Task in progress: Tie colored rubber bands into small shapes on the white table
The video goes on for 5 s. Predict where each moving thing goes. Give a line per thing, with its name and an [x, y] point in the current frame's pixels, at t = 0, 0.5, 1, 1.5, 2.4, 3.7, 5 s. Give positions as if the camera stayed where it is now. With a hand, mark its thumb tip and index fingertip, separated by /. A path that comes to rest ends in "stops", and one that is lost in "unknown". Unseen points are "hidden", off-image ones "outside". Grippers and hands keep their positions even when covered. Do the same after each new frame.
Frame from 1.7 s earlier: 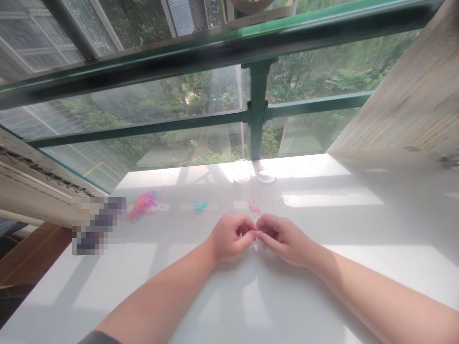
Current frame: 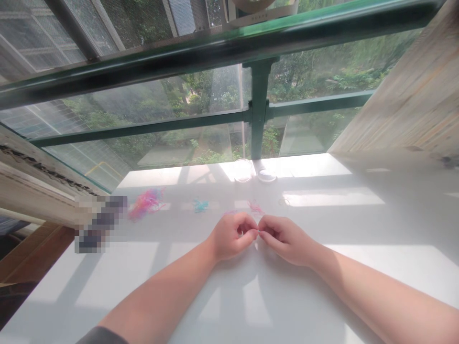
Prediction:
small pale blue rubber band: [258, 231] [259, 231] [259, 231] [259, 232] [259, 233] [258, 232] [236, 215]
left hand: [255, 233]/[255, 234] [255, 234]/[256, 234] [255, 234]/[255, 235] [253, 234]/[255, 234] [254, 236]/[254, 236] [252, 237]/[254, 236] [230, 216]/[233, 217]

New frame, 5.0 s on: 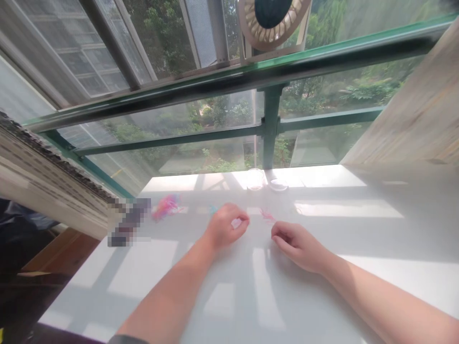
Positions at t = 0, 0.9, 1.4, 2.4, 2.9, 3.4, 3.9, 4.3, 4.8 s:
small pale blue rubber band: [249, 220] [214, 205] hidden hidden hidden hidden hidden hidden hidden
small pink rubber band: hidden hidden hidden hidden hidden hidden hidden [175, 206] [255, 220]
left hand: [243, 220]/[246, 222] [212, 205]/[214, 205] [215, 204]/[217, 202] [164, 214]/[166, 208] [182, 209]/[182, 206] [177, 207]/[179, 207] [174, 207]/[176, 204] [175, 207]/[174, 202] [250, 223]/[254, 222]
right hand: [278, 240]/[281, 246] [278, 233]/[280, 238] [259, 219]/[260, 223] [283, 243]/[289, 249] [283, 243]/[291, 251] [283, 243]/[291, 251] [284, 243]/[291, 251] [283, 243]/[289, 251] [281, 241]/[278, 240]

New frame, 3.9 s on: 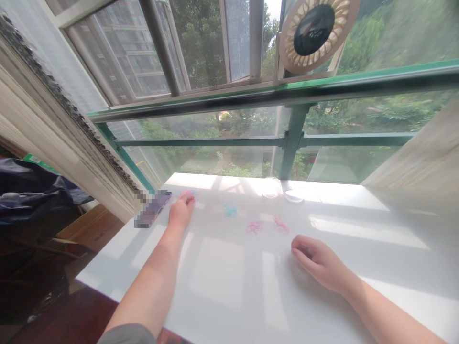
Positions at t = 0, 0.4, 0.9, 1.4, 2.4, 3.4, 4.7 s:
small pink rubber band: hidden [194, 200] [268, 224] [281, 238] [276, 236] [276, 233] [275, 241]
left hand: [193, 202]/[194, 199] [194, 201]/[193, 196] [263, 227]/[268, 226] [277, 238]/[283, 237] [272, 237]/[279, 237] [269, 234]/[276, 228] [268, 240]/[269, 243]
right hand: [295, 251]/[301, 260] [294, 251]/[300, 259] [293, 248]/[289, 248] [288, 244]/[285, 247] [278, 239]/[277, 246] [278, 237]/[279, 249] [281, 241]/[284, 250]

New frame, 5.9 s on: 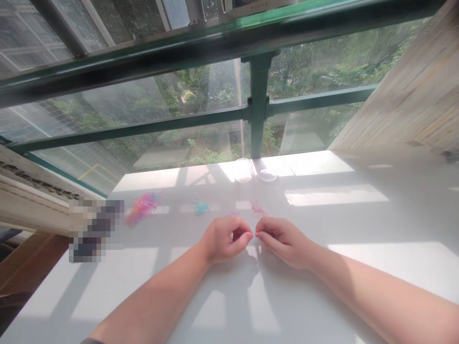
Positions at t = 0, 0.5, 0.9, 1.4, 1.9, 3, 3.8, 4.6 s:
small pink rubber band: [254, 235] [254, 235] [254, 235] [254, 235] [254, 234] [253, 231] [253, 231] [239, 216]
left hand: [247, 235]/[248, 238] [246, 236]/[249, 238] [247, 236]/[249, 238] [246, 236]/[249, 239] [247, 235]/[248, 237] [246, 231]/[245, 235] [245, 231]/[245, 234] [235, 216]/[236, 219]
right hand: [261, 235]/[264, 244] [260, 234]/[262, 242] [261, 234]/[263, 242] [260, 234]/[262, 242] [262, 233]/[264, 242] [263, 234]/[265, 239] [263, 234]/[264, 240] [274, 230]/[279, 235]

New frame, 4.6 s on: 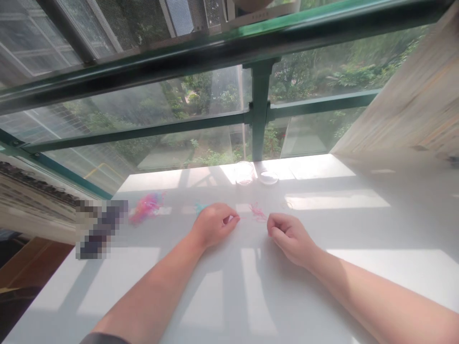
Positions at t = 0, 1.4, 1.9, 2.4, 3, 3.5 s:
left hand: [235, 219]/[236, 221] [169, 210]/[168, 208] [161, 208]/[163, 203] [151, 217]/[151, 210] [157, 215]/[164, 211] [156, 213]/[161, 209]
right hand: [273, 234]/[278, 239] [442, 217]/[442, 228] [415, 216]/[418, 226] [411, 216]/[417, 231] [413, 218]/[413, 229] [408, 217]/[411, 226]

